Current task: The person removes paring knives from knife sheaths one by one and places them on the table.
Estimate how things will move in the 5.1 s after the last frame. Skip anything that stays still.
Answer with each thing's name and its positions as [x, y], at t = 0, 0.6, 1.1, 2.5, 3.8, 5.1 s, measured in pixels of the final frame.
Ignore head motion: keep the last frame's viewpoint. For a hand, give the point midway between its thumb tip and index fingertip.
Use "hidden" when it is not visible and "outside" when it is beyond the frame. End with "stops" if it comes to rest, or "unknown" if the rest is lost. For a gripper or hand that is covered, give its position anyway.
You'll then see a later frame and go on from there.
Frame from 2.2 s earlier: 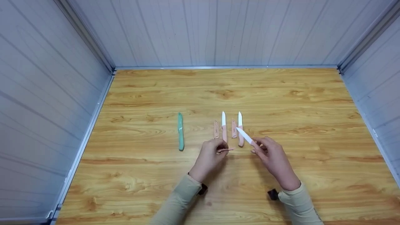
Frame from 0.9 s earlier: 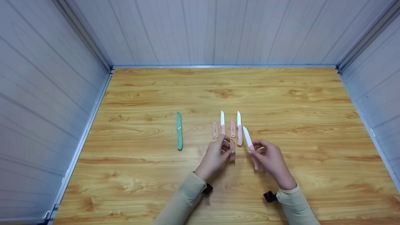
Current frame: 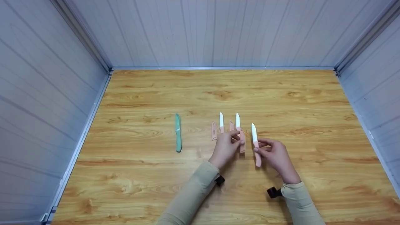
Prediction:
pink paring knife with white blade: [256, 144] [261, 138] [260, 135] [255, 128] stops
pink knife sheath: [242, 142] [247, 134] [249, 131] stops
left hand: [241, 136] [245, 128] [246, 126] stops
right hand: [254, 144] [258, 136] [257, 132] [253, 125] [254, 126] [257, 126]

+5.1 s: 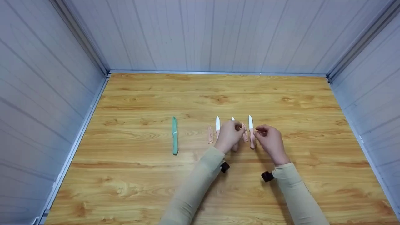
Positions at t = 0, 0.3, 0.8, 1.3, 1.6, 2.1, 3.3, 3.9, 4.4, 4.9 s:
left hand: [243, 127] [242, 127] [236, 126] [227, 129] [224, 131] [218, 133] [199, 132] [180, 127] [172, 120] [173, 120]
right hand: [253, 129] [245, 130] [237, 135] [230, 136] [226, 136] [221, 137] [211, 137] [199, 144] [188, 147] [180, 149]

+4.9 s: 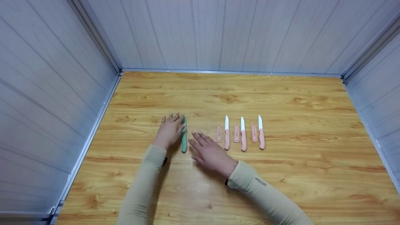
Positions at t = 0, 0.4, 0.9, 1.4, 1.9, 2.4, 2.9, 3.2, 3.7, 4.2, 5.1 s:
green paring knife with white blade: [184, 136] [184, 136] [184, 134] [185, 134] [186, 134] [187, 134] [187, 134] [189, 132] [191, 131] [194, 131] [207, 133]
green knife sheath: [185, 122] [185, 122] hidden hidden hidden hidden [186, 124] [187, 124] [187, 122] [191, 126] [202, 132]
right hand: [189, 147] [183, 148] [181, 149] [181, 148] [183, 149] [184, 145] [186, 142] [188, 142] [191, 138] [196, 142] [208, 140]

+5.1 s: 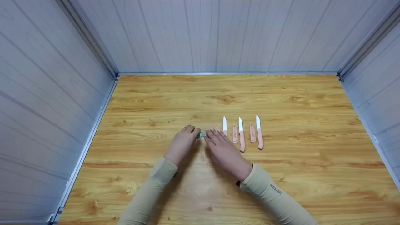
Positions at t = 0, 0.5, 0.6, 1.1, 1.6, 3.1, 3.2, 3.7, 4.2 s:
green paring knife with white blade: [204, 134] [209, 137] [209, 137] [215, 140] [221, 142] [232, 147] stops
green knife sheath: [200, 134] [204, 137] [205, 138] [212, 141] [217, 143] [229, 147] stops
left hand: [195, 133] [200, 137] [201, 137] [205, 139] [212, 139] [227, 144] [227, 144] [228, 146] [227, 148]
right hand: [206, 142] [210, 142] [210, 142] [217, 140] [222, 141] [233, 144] stops

